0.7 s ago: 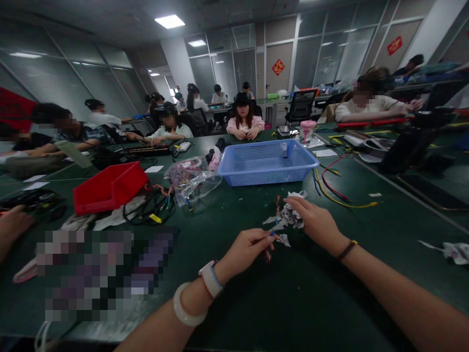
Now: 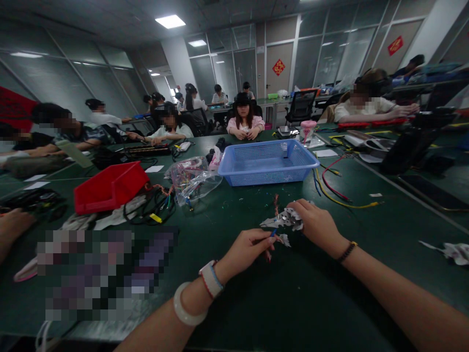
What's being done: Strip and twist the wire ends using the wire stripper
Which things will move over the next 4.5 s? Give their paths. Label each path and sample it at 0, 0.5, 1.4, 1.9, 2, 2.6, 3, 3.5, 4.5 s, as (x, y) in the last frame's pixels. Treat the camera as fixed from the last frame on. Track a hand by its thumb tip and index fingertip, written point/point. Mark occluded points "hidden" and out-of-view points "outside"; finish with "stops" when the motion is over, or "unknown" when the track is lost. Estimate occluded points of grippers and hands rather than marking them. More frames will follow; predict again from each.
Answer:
metal wire stripper with paper-wrapped handles: (288, 218) (292, 212) (299, 186) (292, 178) (293, 182) (295, 210) (294, 212) stops
blue wire with twisted bare copper: (276, 229) (277, 228) (274, 225) (273, 227) (272, 226) (270, 220) (262, 215) (241, 202) (262, 213)
left hand: (278, 242)/(281, 243) (278, 242)/(280, 247) (274, 241)/(279, 245) (273, 242)/(278, 244) (274, 242)/(279, 246) (268, 233)/(274, 233) (260, 223)/(266, 228) (240, 208)/(245, 215) (257, 218)/(261, 230)
right hand: (296, 216)/(289, 210) (297, 213)/(292, 212) (295, 192)/(295, 191) (283, 186)/(282, 186) (285, 192)/(285, 193) (305, 215)/(293, 198) (308, 215)/(292, 200) (304, 219)/(289, 202) (297, 215)/(288, 208)

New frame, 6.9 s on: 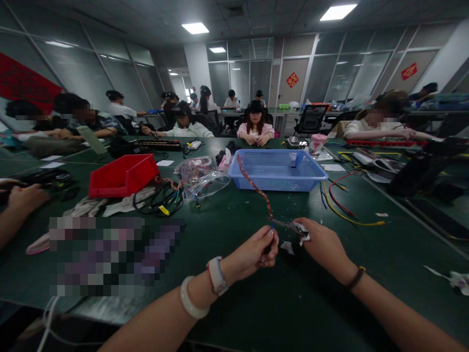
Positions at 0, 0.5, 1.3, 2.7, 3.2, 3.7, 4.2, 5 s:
metal wire stripper with paper-wrapped handles: (298, 228) (296, 226) (301, 230) (304, 223) (306, 223) (302, 225) (300, 228) (300, 224)
blue wire with twisted bare copper: (272, 223) (273, 225) (273, 223) (271, 221) (273, 222) (281, 230) (286, 242) (279, 228)
left hand: (276, 232)/(276, 241) (277, 236)/(278, 245) (276, 233)/(277, 241) (270, 226)/(271, 237) (270, 226)/(272, 239) (277, 235)/(275, 250) (283, 249)/(280, 264) (277, 234)/(276, 239)
right hand: (304, 232)/(295, 225) (306, 232)/(295, 221) (304, 232)/(296, 229) (312, 224)/(306, 206) (314, 224)/(308, 205) (313, 224)/(303, 209) (308, 228)/(293, 215) (310, 226)/(300, 210)

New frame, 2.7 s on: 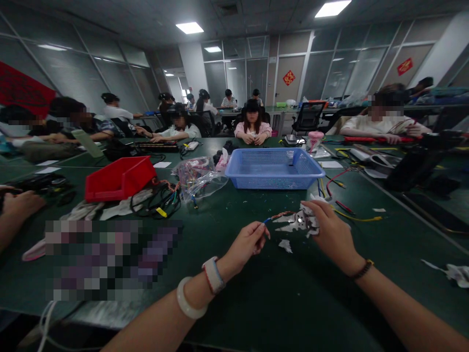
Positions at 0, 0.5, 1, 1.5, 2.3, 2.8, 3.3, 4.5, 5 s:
metal wire stripper with paper-wrapped handles: (302, 221) (303, 221) (300, 223) (298, 226) (298, 222) (295, 224) (293, 227) stops
blue wire with twisted bare copper: (268, 220) (270, 221) (278, 229) (283, 240) (276, 227) (278, 228) (277, 231) (275, 230) (270, 237)
left hand: (267, 225)/(269, 236) (267, 225)/(270, 237) (274, 234)/(273, 249) (280, 248)/(278, 263) (274, 233)/(274, 237) (275, 234)/(277, 241) (275, 233)/(277, 241) (275, 237)/(278, 243) (279, 244)/(279, 243)
right hand: (310, 222)/(303, 204) (312, 221)/(305, 202) (311, 222)/(301, 207) (306, 226)/(291, 213) (308, 224)/(297, 208) (309, 228)/(294, 206) (307, 228)/(291, 206) (306, 225)/(294, 212) (305, 228)/(294, 212)

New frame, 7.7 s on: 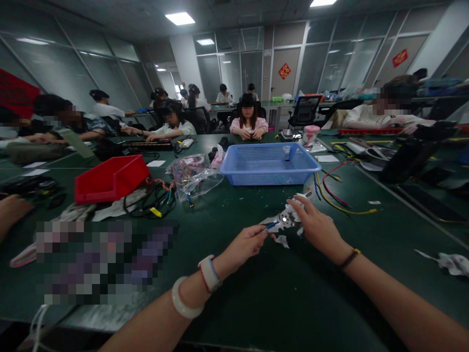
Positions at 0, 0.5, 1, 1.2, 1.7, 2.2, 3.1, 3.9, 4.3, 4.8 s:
blue wire with twisted bare copper: (272, 225) (273, 229) (268, 233) (268, 234) (265, 228) (267, 228) (277, 225) (273, 224) (268, 226) (272, 232)
right hand: (308, 219)/(289, 202) (303, 217)/(291, 206) (304, 216)/(293, 208) (303, 216)/(296, 211) (306, 215)/(297, 208) (308, 216)/(297, 205) (306, 216)/(295, 202) (306, 218)/(295, 208) (307, 213)/(302, 211) (309, 212)/(300, 204)

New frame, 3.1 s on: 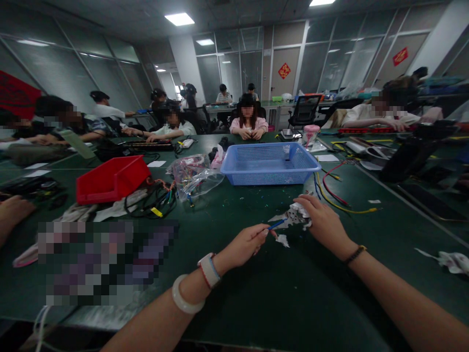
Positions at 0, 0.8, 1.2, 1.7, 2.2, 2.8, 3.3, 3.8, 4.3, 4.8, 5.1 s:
metal wire stripper with paper-wrapped handles: (295, 215) (294, 216) (294, 215) (293, 216) (287, 218) (281, 223) (280, 225) (283, 227) (286, 221) stops
blue wire with twisted bare copper: (277, 224) (273, 224) (269, 226) (273, 231) (277, 230) (271, 231) (272, 232) (274, 234) stops
left hand: (269, 232)/(276, 237) (268, 228)/(276, 233) (268, 228)/(274, 231) (272, 233)/(280, 240) (284, 247)/(284, 246) (284, 246)/(283, 248) (284, 246)/(282, 247) (284, 250)/(284, 251) (285, 249)/(283, 250) (283, 248)/(285, 249) (284, 253)/(286, 252)
right hand: (306, 216)/(295, 202) (307, 217)/(295, 208) (307, 212)/(302, 210) (309, 211)/(300, 203) (302, 222)/(288, 205) (298, 229)/(282, 208) (294, 223)/(285, 214) (294, 223)/(291, 222) (300, 222)/(285, 207) (299, 218)/(288, 208) (300, 217)/(294, 214)

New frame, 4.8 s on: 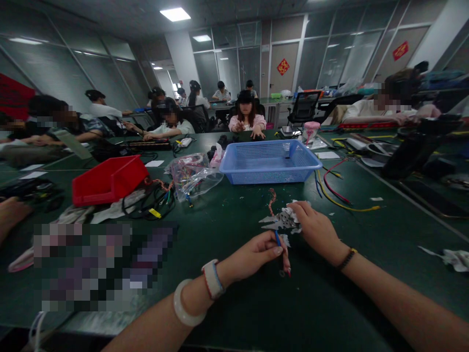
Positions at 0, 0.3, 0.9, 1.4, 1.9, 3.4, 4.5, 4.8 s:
metal wire stripper with paper-wrapped handles: (287, 220) (289, 221) (291, 218) (292, 220) (295, 215) stops
left hand: (285, 249)/(287, 250) (286, 255)/(288, 253) (282, 248)/(285, 253) (279, 249)/(285, 250) (277, 241)/(279, 238) (269, 232)/(278, 234) stops
right hand: (300, 218)/(289, 207) (301, 216)/(295, 213) (305, 216)/(291, 206) (304, 215)/(296, 210) (308, 211)/(302, 206) (315, 211)/(299, 200) (314, 208)/(303, 202) (312, 209)/(304, 206)

